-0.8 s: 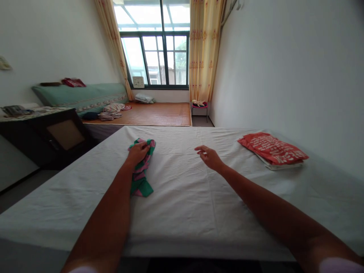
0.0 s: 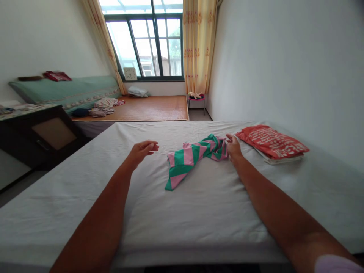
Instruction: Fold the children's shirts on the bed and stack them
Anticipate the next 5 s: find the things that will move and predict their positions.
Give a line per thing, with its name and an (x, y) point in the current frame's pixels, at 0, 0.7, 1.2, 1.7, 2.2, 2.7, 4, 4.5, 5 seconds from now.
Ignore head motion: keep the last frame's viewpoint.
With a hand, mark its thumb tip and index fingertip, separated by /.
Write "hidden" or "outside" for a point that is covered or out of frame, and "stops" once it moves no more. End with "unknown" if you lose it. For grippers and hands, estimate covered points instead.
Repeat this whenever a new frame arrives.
green and pink striped shirt: (193, 156) (188, 148) (184, 144) (169, 143) (165, 144) (169, 164) (173, 160) (176, 156) (178, 157)
left hand: (157, 145)/(160, 145) (154, 142)/(156, 140) (136, 130)/(139, 132) (144, 138)/(139, 130) (158, 164)/(161, 157) (147, 156)/(152, 156) (157, 159)/(161, 157) (180, 193)/(185, 193) (172, 184)/(170, 179)
right hand: (224, 139)/(224, 135) (230, 136)/(229, 133) (239, 125)/(238, 124) (194, 114)/(194, 104) (176, 160)/(172, 159) (187, 182)/(181, 183) (217, 138)/(216, 133) (217, 139)/(217, 136) (220, 140)/(221, 144)

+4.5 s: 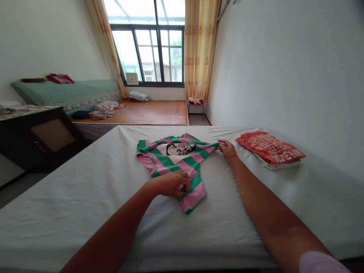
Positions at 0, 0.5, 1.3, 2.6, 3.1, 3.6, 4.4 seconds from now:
green and pink striped shirt: (179, 160) (181, 161) (176, 172) (185, 168) (189, 175) (188, 118) (191, 159)
left hand: (183, 196)/(188, 196) (177, 186)/(175, 181) (150, 156)/(151, 150) (150, 192)/(160, 188) (159, 196)/(166, 195) (150, 104)/(151, 101) (162, 161)/(164, 163)
right hand: (218, 144)/(218, 141) (222, 145)/(222, 149) (193, 143)/(193, 143) (229, 172)/(223, 170) (235, 172)/(231, 174) (237, 96)/(234, 102) (227, 158)/(228, 162)

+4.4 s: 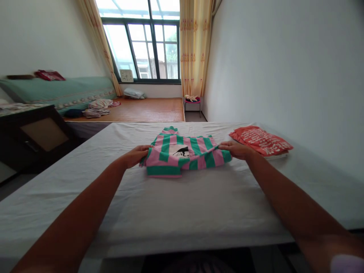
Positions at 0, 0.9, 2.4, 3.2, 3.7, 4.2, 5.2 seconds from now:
left hand: (156, 154)/(158, 157) (153, 159)/(154, 156) (172, 160)/(174, 154) (167, 162)/(169, 154) (176, 159)/(177, 161) (170, 159)/(173, 156) (170, 160)/(174, 154)
right hand: (218, 151)/(220, 155) (220, 156)/(221, 160) (200, 161)/(196, 153) (212, 155)/(212, 149) (180, 166)/(178, 156) (195, 157)/(194, 150) (206, 148)/(205, 144)

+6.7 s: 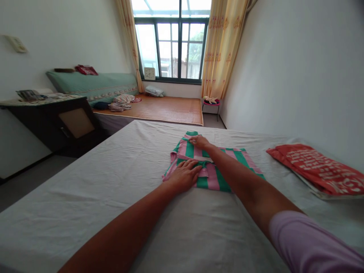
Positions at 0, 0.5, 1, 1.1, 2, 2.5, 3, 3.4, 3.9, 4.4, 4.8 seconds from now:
green and pink striped shirt: (208, 164) (206, 165) (213, 169) (214, 170) stops
left hand: (199, 175)/(203, 167) (190, 159)/(191, 151) (185, 151)/(187, 153) (186, 153)/(187, 159) (191, 170)/(191, 165) (186, 161)/(183, 162) (194, 173)/(197, 164) (196, 176)/(199, 166) (195, 169)/(197, 165) (189, 169)/(192, 160) (187, 168)/(190, 160)
right hand: (189, 143)/(188, 140) (197, 143)/(194, 140) (232, 150)/(231, 145) (234, 152)/(232, 150) (257, 168)/(251, 166) (246, 163)/(244, 166) (236, 167)/(230, 166) (233, 172)/(225, 165) (234, 167)/(227, 167) (238, 167)/(234, 167) (248, 170)/(244, 166)

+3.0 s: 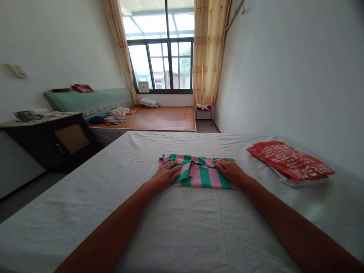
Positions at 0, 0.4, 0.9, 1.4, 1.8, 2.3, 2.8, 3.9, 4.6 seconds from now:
green and pink striped shirt: (199, 171) (199, 171) (199, 171) (200, 172) (201, 171) (202, 171) (196, 171) (179, 170) (181, 168)
left hand: (179, 174)/(182, 167) (180, 176)/(183, 168) (178, 171)/(182, 167) (174, 171)/(177, 163) (173, 170)/(176, 163) (170, 167)/(174, 165) (162, 163)/(166, 161) (174, 171)/(174, 162) (172, 168)/(176, 162)
right hand: (215, 165)/(211, 166) (213, 170)/(208, 165) (212, 165)/(208, 166) (217, 165)/(214, 166) (226, 168)/(224, 164) (234, 161)/(238, 164) (223, 161)/(226, 161) (179, 168)/(176, 162) (185, 162)/(188, 158)

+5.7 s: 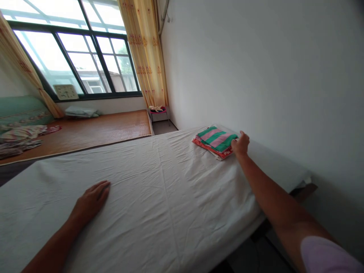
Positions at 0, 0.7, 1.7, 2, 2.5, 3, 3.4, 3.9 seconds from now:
red shirt with white lettering: (219, 152) (219, 152) (217, 153) (215, 153) (215, 153) (204, 153) (147, 182) (144, 203)
green and pink striped shirt: (216, 138) (215, 138) (215, 140) (214, 139) (214, 140) (207, 134) (153, 147) (145, 174)
folded brown and white shirts: (220, 158) (220, 158) (218, 158) (218, 158) (219, 159) (205, 159) (140, 201) hidden
left hand: (108, 191)/(111, 185) (109, 190)/(111, 184) (108, 192)/(111, 184) (108, 192)/(111, 184) (109, 192)/(111, 185) (108, 192)/(113, 184) (98, 192)/(106, 185) (97, 193)/(106, 185)
right hand: (232, 139)/(236, 130) (224, 138)/(223, 137) (229, 137)/(228, 140) (227, 136)/(224, 138) (225, 140)/(225, 140) (216, 131)/(215, 129) (168, 134)/(168, 132) (162, 164)/(163, 160)

